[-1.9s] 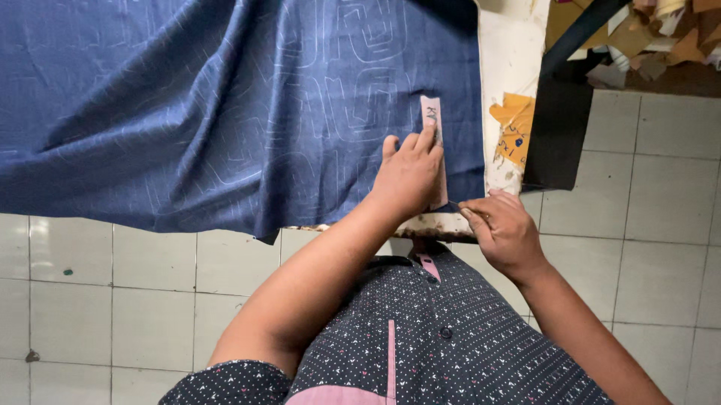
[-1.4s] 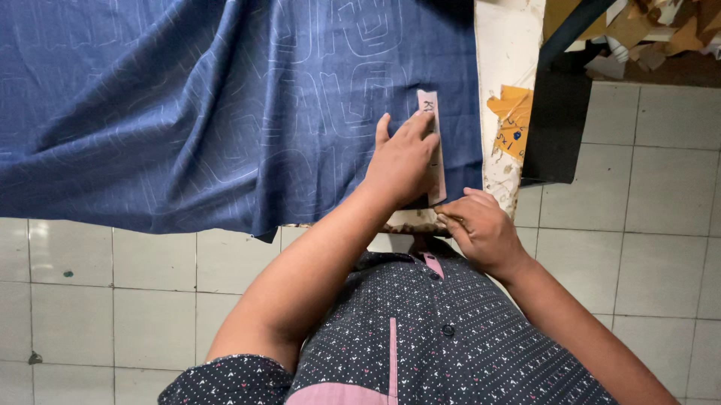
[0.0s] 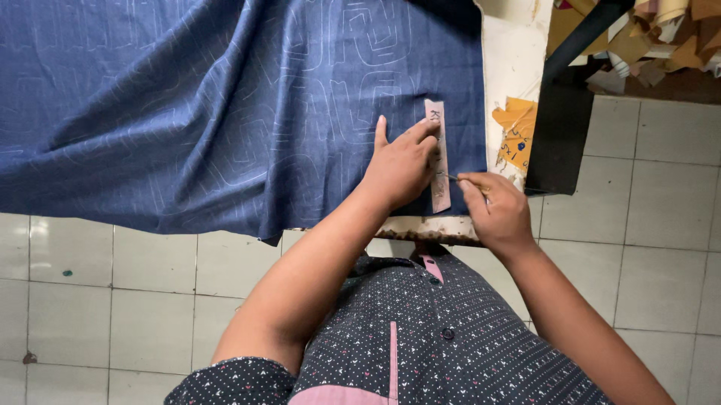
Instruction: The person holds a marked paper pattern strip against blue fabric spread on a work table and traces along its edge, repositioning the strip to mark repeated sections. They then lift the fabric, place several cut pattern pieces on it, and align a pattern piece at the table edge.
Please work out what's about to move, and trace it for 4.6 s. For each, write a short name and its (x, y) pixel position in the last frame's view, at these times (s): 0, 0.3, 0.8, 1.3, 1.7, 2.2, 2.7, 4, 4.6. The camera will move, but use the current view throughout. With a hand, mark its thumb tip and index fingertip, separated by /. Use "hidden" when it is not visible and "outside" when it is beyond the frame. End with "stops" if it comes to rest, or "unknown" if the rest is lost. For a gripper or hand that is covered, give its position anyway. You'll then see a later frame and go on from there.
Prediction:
pink paper pattern strip: (437, 156) (437, 156) (437, 156) (437, 156) (437, 156) (523, 194) (527, 185) (516, 201) (488, 202)
thin marking pen: (469, 185) (460, 182) (476, 159) (498, 147) (576, 211) hidden hidden hidden hidden
left hand: (426, 160)/(431, 149) (425, 168)/(427, 151) (442, 176)/(437, 160) (459, 188)/(457, 160) (516, 196)/(526, 141) (516, 216)/(519, 178) (505, 212)/(505, 166) (494, 220)/(508, 200) (472, 230)/(479, 209)
right hand: (462, 186)/(460, 182) (453, 177)/(451, 173) (474, 162)/(473, 156) (499, 152)/(494, 144) (562, 218)/(559, 187) (534, 242)/(537, 215) (519, 231)/(530, 193) (518, 239)/(524, 212) (489, 243)/(494, 219)

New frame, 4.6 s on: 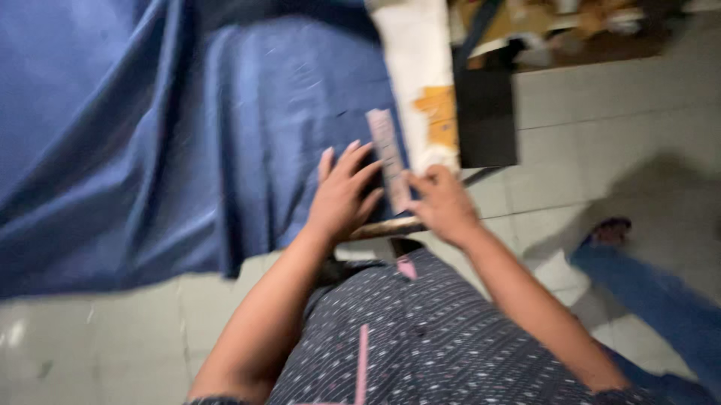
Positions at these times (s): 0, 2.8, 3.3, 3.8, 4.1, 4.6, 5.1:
pink paper pattern strip: (389, 161) hidden (505, 199) (505, 199) (505, 199) (505, 199) (463, 166)
thin marking pen: hidden hidden hidden (466, 282) (503, 234) (493, 208) (482, 180)
left hand: (374, 198)/(374, 169) (466, 337)/(458, 333) (469, 330)/(461, 331) (489, 276)/(487, 288) (497, 230)/(497, 225) (468, 230)/(473, 221) (451, 198)/(457, 172)
right hand: (405, 212)/(405, 180) (455, 357)/(450, 357) (469, 362)/(461, 356) (519, 320)/(511, 316) (540, 261)/(533, 242) (517, 226)/(507, 219) (483, 186)/(474, 166)

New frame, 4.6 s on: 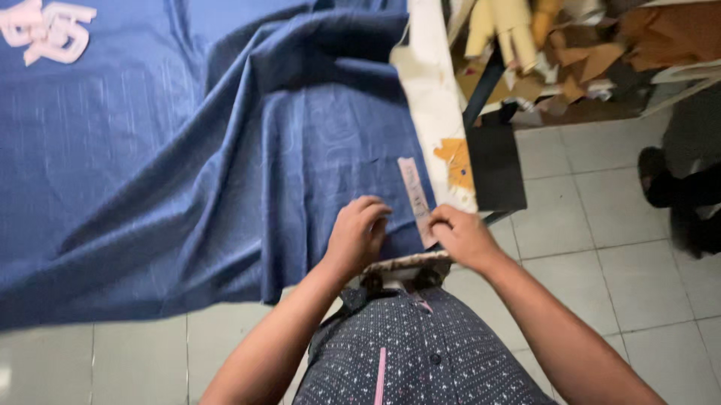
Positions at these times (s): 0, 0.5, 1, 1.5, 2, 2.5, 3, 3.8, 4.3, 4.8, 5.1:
pink paper pattern strip: (417, 202) (384, 167) (462, 244) (450, 218) (430, 225) (425, 220) (417, 213) (402, 225) (399, 224) (374, 227) (374, 227)
thin marking pen: (411, 203) (399, 176) (511, 274) (499, 240) (480, 250) (478, 246) (465, 236) (435, 265) (427, 269) (364, 239) (333, 263)
left hand: (383, 220)/(387, 211) (367, 190)/(371, 165) (448, 283)/(457, 267) (478, 267)/(471, 226) (454, 280)/(445, 236) (438, 264)/(442, 232) (423, 247)/(431, 221) (409, 296)/(407, 257) (402, 299)/(403, 265) (378, 302)/(354, 257) (365, 301)/(352, 277)
right hand: (437, 222)/(429, 216) (400, 181)/(392, 163) (505, 276)/(493, 257) (502, 262)/(490, 232) (482, 272)/(470, 237) (480, 267)/(467, 234) (466, 259)/(455, 225) (435, 289)/(424, 253) (429, 294)/(418, 256) (348, 248)/(348, 239) (322, 273)/(327, 267)

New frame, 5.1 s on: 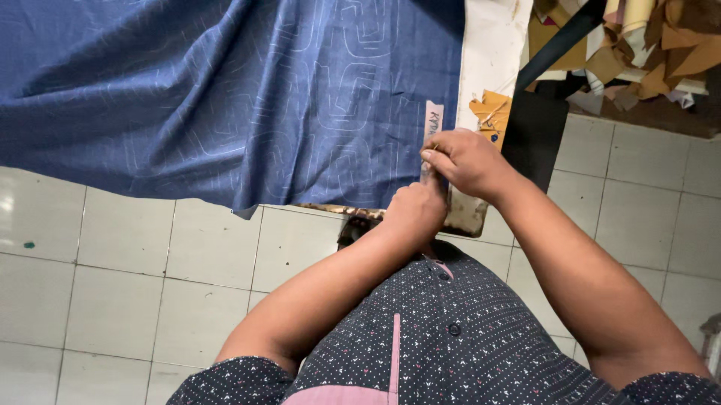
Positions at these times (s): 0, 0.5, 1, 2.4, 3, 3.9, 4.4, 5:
thin marking pen: (434, 150) (409, 77) (407, 61) (427, 188) (412, 168) (421, 132) (383, 97) (463, 82)
left hand: (436, 195)/(428, 174) (404, 180)/(402, 173) (390, 172)/(396, 153) (402, 146)/(405, 134) (395, 133)/(401, 134) (395, 147)/(395, 121) (353, 131)/(353, 105) (408, 136)/(413, 110)
right hand: (423, 155)/(424, 153) (398, 80)/(400, 78) (396, 63)/(398, 60) (420, 189)/(420, 184) (403, 166)/(406, 163) (416, 133)/(417, 129) (380, 97)/(383, 94) (454, 88)/(447, 77)

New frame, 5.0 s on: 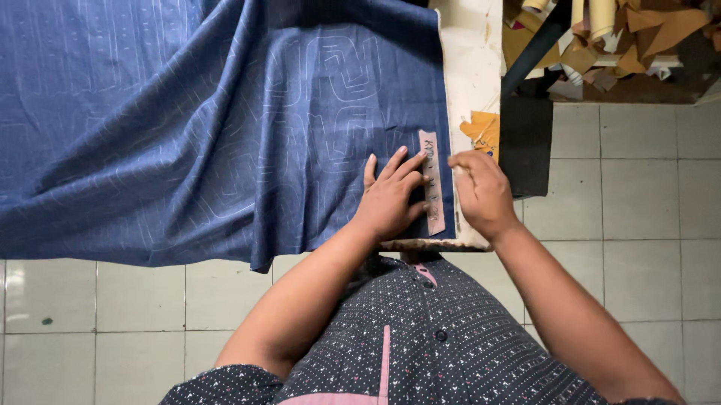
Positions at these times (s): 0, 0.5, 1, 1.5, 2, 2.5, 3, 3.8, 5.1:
pink paper pattern strip: (433, 182) (471, 188) (513, 172) (454, 163) (428, 153) (414, 151) (422, 154) stops
thin marking pen: (462, 166) (486, 204) (553, 209) (502, 207) (448, 183) hidden hidden hidden hidden
large blue fabric sheet: (228, 130) (244, 132) (285, 120) (282, 155) (249, 133) stops
left hand: (422, 206)/(422, 184) (399, 203)/(398, 169) (447, 241)/(450, 206) (429, 230)/(439, 209) (417, 192)/(423, 151) (397, 183)/(404, 146) (410, 191)/(416, 149) (417, 190)/(425, 158) (406, 170)/(419, 148)
right hand: (455, 172)/(448, 163) (461, 213)/(484, 193) (541, 209)/(532, 197) (484, 211)/(488, 197) (436, 185)/(440, 171) (417, 189)/(418, 157) (432, 196)/(434, 165) (440, 198)/(440, 165) (441, 200)/(443, 164)

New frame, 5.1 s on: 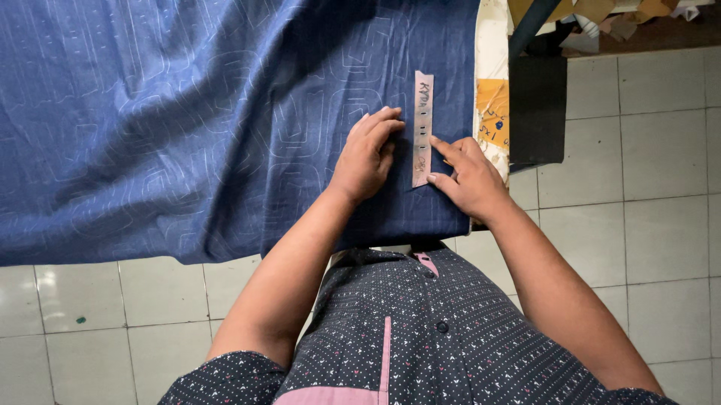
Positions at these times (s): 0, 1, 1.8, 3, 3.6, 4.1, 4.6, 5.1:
pink paper pattern strip: (422, 129) (422, 129) (456, 136) stops
thin marking pen: hidden hidden (571, 132) hidden (463, 206) (453, 169) (464, 171) (459, 158)
left hand: (392, 148)/(404, 123) (417, 181)/(420, 142) (540, 192)/(531, 150) (437, 156)/(444, 129) (427, 167)/(439, 135) (434, 141)/(439, 142) (429, 170)/(436, 148) (428, 172)/(430, 149)
right hand: (432, 179)/(432, 139) (433, 179)/(434, 139) (558, 137)/(556, 136) (466, 116)/(468, 112) (449, 206)/(452, 201) (442, 170)/(446, 167) (461, 171)/(463, 168) (458, 155)/(461, 152)

